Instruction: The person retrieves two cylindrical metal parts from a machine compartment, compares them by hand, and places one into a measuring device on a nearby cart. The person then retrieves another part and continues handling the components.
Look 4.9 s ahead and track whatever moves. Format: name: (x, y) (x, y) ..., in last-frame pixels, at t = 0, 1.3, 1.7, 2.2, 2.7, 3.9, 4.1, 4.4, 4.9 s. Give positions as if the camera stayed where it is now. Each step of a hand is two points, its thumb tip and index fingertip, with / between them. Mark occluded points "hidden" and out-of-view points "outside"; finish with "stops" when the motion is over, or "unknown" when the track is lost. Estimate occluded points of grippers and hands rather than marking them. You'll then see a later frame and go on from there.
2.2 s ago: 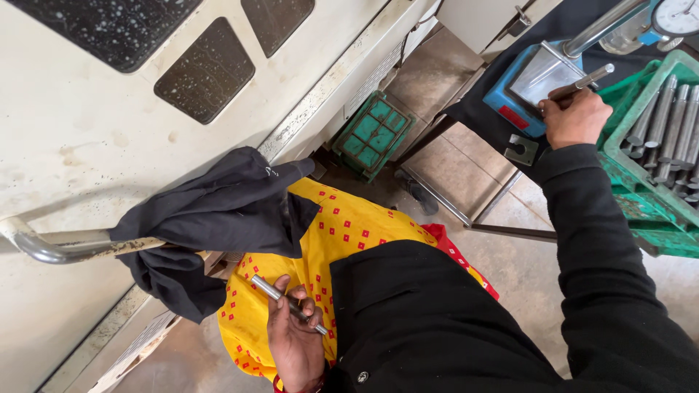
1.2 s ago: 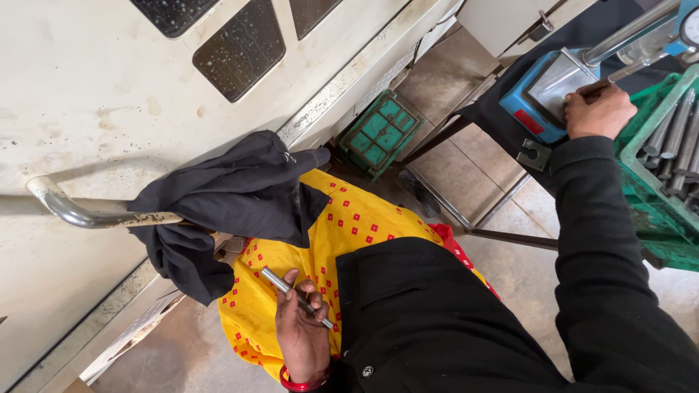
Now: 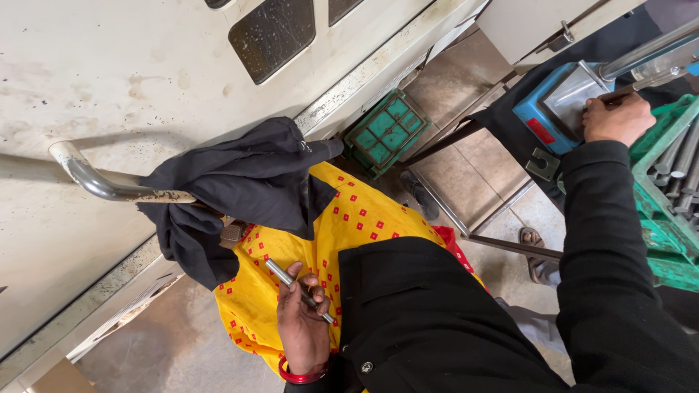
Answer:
stepped steel rod: (625, 91) (616, 99) (612, 99) (624, 92) (626, 87) (555, 116) (542, 118) (621, 99) (623, 108)
right hand: (592, 100)/(600, 100) (585, 110)/(586, 111) (579, 110)/(583, 109) (591, 101)/(594, 99) (594, 97)/(596, 94) (546, 116)/(564, 112) (535, 120)/(544, 117) (599, 104)/(601, 105) (590, 123)/(599, 122)

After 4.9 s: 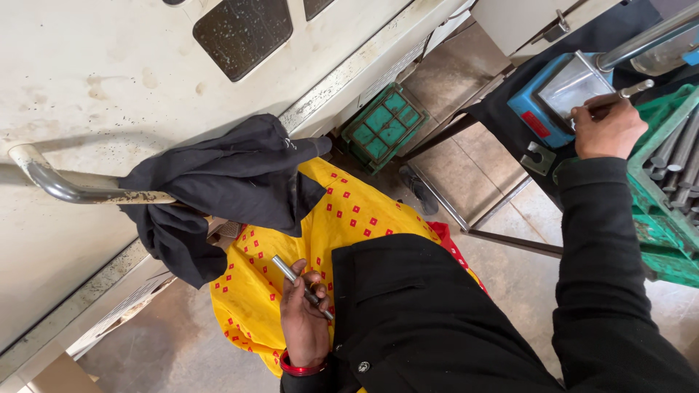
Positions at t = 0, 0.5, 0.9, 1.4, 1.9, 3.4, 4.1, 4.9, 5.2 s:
stepped steel rod: (612, 99) (614, 99) (620, 97) (626, 90) (627, 89) (610, 98) (622, 82) (623, 79) (574, 91)
right hand: (579, 116)/(588, 114) (576, 117)/(593, 118) (580, 115)/(596, 115) (589, 103)/(607, 102) (592, 101)/(613, 99) (575, 110)/(582, 112) (586, 92)/(598, 96) (586, 91)/(599, 92) (536, 110)/(550, 112)

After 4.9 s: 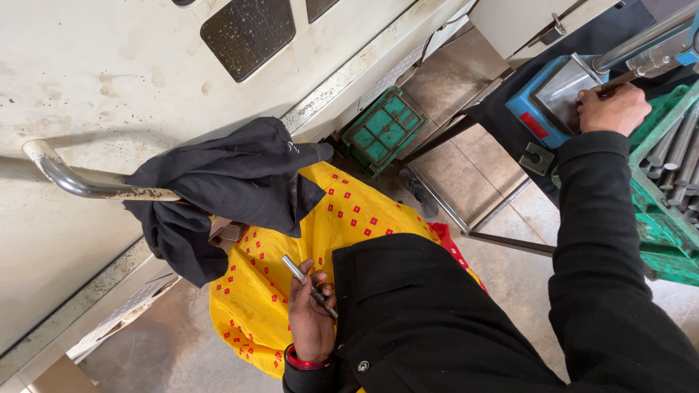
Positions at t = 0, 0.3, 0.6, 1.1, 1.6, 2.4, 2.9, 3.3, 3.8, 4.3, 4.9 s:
stepped steel rod: (620, 82) (572, 94) (383, 203) (343, 260) (62, 345) (86, 279) (119, 253) (122, 246) (128, 243) (130, 245) (130, 248)
stepped steel rod: (310, 286) (307, 287) (312, 264) (331, 271) (476, 145) (594, 99) (592, 100) (595, 102) (597, 101) (610, 93) (615, 86)
left hand: (305, 279)/(308, 262) (303, 278)/(306, 261) (304, 259)/(312, 241) (329, 255)/(338, 240) (78, 311)/(44, 300) (75, 253)/(94, 232) (118, 224)/(139, 216) (121, 217)/(137, 212) (129, 214)/(138, 209) stops
right hand: (584, 94)/(596, 95) (534, 113)/(549, 114) (383, 238)/(384, 226) (348, 274)/(344, 263) (474, 142)/(467, 145) (569, 109)/(582, 102) (556, 116)/(570, 116) (557, 115)/(566, 116) (559, 112)/(567, 116) (570, 104)/(581, 107) (575, 97)/(586, 101)

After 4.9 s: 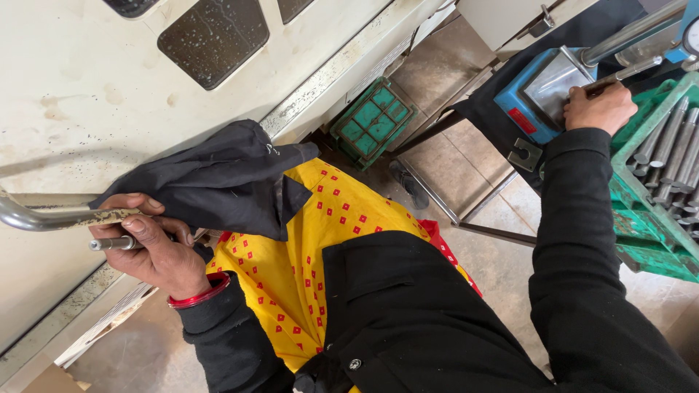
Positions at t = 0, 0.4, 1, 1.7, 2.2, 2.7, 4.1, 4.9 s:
stepped steel rod: (131, 242) (130, 247) (133, 251) (292, 286) (296, 303) (287, 307) (300, 294) (299, 292)
stepped steel rod: (615, 77) (613, 72) (535, 120) (424, 196) (301, 249) (306, 325) (297, 313) (293, 313)
short metal gauge piece: hidden hidden hidden hidden hidden (295, 305) (302, 317) (302, 313)
left hand: (129, 214)/(139, 207) (128, 219)/(138, 213) (128, 223)/(131, 215) (256, 257)/(257, 241) (268, 284)/(285, 270) (261, 294)/(278, 278) (272, 296)/(294, 293) (272, 295)/(293, 294)
right hand: (575, 89)/(586, 92) (571, 87)/(583, 88) (530, 124)/(533, 125) (411, 194)/(415, 180) (298, 269)/(294, 266) (313, 319)/(291, 327) (307, 312)/(307, 304) (301, 314)/(304, 305)

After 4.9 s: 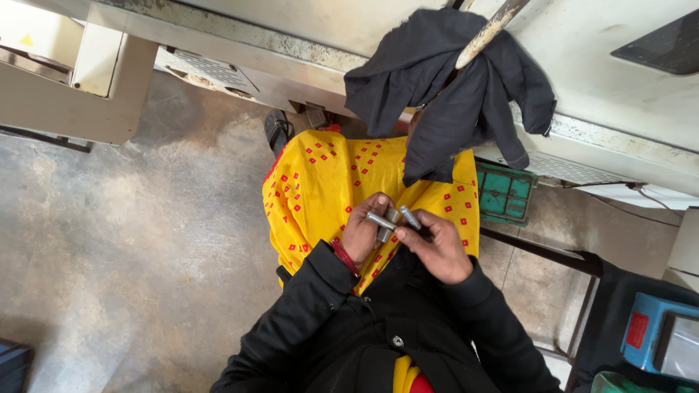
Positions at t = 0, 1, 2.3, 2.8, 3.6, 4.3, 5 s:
stepped steel rod: (413, 221) (424, 226) (406, 221) (405, 218) (410, 227) (404, 225) (398, 211)
left hand: (384, 197)/(394, 214) (380, 195)/(391, 211) (379, 196)/(389, 212) (375, 195)/(386, 206) (385, 198)/(395, 211) (383, 197)/(394, 204) (376, 194)/(390, 200)
right hand: (398, 234)/(401, 230) (401, 230)/(401, 224) (391, 235)/(395, 229) (397, 234)/(397, 219) (380, 244)/(401, 236) (401, 233)/(395, 225) (393, 229)/(394, 216)

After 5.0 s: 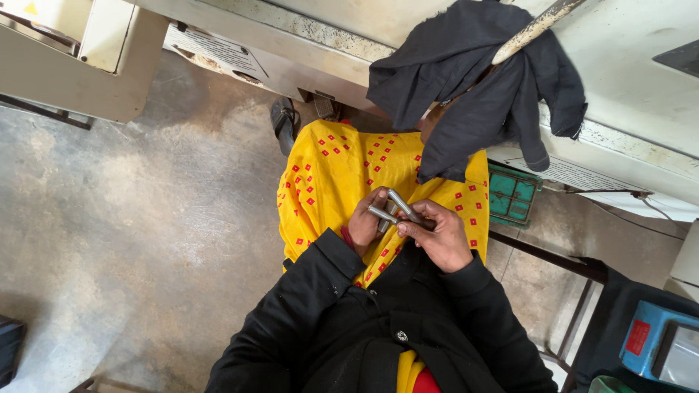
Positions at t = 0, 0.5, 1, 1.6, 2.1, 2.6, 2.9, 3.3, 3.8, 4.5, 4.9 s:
stepped steel rod: (406, 210) (418, 205) (401, 211) (411, 215) (412, 210) (422, 223) (432, 226) (485, 239) (591, 319) (501, 241) (518, 279)
stepped steel rod: (393, 219) (407, 211) (391, 216) (399, 219) (401, 208) (412, 224) (420, 227) (479, 233) (591, 312) (490, 236) (518, 272)
short metal gauge piece: (386, 223) (379, 211) (381, 219) (386, 221) (397, 233) (410, 250) (418, 253) (390, 228) (384, 212) (483, 267) (445, 245)
left hand: (383, 191)/(396, 198) (373, 188)/(385, 197) (380, 191)/(393, 204) (386, 192)/(396, 203) (410, 209)/(411, 200) (425, 229)/(428, 215) (438, 234)/(440, 219) (405, 194)/(414, 193) (395, 192)/(406, 195) (509, 248)/(522, 228) (469, 216)/(479, 209)
right hand: (400, 227)/(402, 214) (395, 225)/(410, 212) (395, 230)/(401, 203) (388, 230)/(400, 223) (403, 228)/(401, 208) (410, 229)/(404, 224) (414, 229)/(409, 225) (486, 233)/(474, 228) (601, 312)/(589, 303) (477, 240)/(476, 231) (524, 302)/(527, 286)

